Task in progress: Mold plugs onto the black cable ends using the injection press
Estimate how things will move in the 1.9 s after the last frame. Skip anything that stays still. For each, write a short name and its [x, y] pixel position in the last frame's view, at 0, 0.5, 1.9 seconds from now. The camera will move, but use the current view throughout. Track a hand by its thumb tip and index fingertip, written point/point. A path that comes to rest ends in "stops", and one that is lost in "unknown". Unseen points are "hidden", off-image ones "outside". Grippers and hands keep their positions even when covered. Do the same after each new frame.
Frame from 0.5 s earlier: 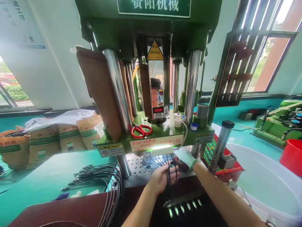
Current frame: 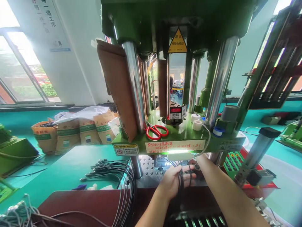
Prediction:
metal cable jig bar: hidden [178, 156] [183, 183]
bunch of black cables: [181, 178] [191, 189] hidden
left hand: [182, 166]/[186, 160] [192, 179]/[196, 186] unknown

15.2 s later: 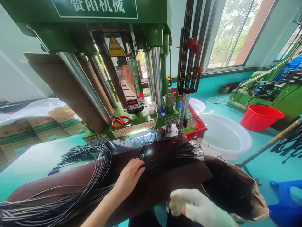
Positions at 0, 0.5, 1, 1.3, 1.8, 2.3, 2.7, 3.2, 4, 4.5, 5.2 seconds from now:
metal cable jig bar: hidden hidden hidden hidden hidden [162, 138] [162, 147] [172, 156] [174, 155] [172, 155] [171, 154]
bunch of black cables: hidden [183, 149] [174, 176] [174, 174] [173, 179] [157, 172] [153, 173] [168, 172] [160, 165] [165, 169] [157, 165]
left hand: [144, 166]/[145, 166] [144, 174]/[147, 171] [174, 193]/[174, 198] [176, 181]/[180, 190] [179, 172]/[181, 178] [159, 164]/[162, 168] [158, 166]/[158, 171] [175, 168]/[174, 173] [166, 160]/[169, 166] [173, 166]/[171, 172] [163, 159]/[165, 163]
right hand: [180, 209]/[170, 200] [189, 139]/[186, 132] [170, 187]/[159, 185] [176, 151]/[167, 143] [159, 161]/[161, 175] [165, 141]/[160, 137] [170, 155]/[170, 156] [180, 159]/[174, 156] [180, 161]/[176, 155] stops

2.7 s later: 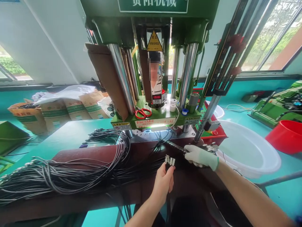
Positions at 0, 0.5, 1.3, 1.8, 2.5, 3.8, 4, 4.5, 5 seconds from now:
metal cable jig bar: [178, 147] [189, 158] [191, 157] [189, 157] [188, 155] [188, 158] stops
bunch of black cables: [169, 169] [182, 172] [176, 164] [180, 169] [173, 163] [175, 163] [176, 164] [175, 164] [175, 170]
left hand: [175, 164]/[173, 168] [191, 170]/[189, 175] [183, 160]/[184, 167] [189, 168]/[185, 173] [180, 159]/[180, 163] [179, 156]/[177, 165] [182, 159]/[181, 167] [180, 158]/[178, 166] [168, 151]/[169, 158]
right hand: [186, 156]/[186, 157] [199, 162]/[190, 158] [199, 165]/[192, 158] [197, 166]/[191, 159] [197, 166]/[192, 158] [198, 166]/[192, 159] stops

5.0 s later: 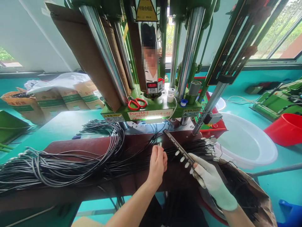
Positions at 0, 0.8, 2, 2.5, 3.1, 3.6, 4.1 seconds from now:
metal cable jig bar: [183, 153] [180, 153] [178, 155] [178, 154] [166, 138] stops
bunch of black cables: [170, 164] [175, 168] [173, 168] [174, 168] [166, 151] [165, 147] [165, 147]
left hand: [163, 145]/[164, 152] [172, 150]/[170, 159] [166, 150]/[164, 159] [167, 147]/[165, 158] [144, 144]/[146, 146] [147, 131]/[147, 133] [146, 130]/[147, 132]
right hand: [194, 163]/[189, 154] [192, 164]/[186, 156] [191, 166]/[185, 158] [192, 165]/[186, 156] [181, 140]/[180, 142] [178, 133]/[175, 133] [178, 133]/[176, 134]

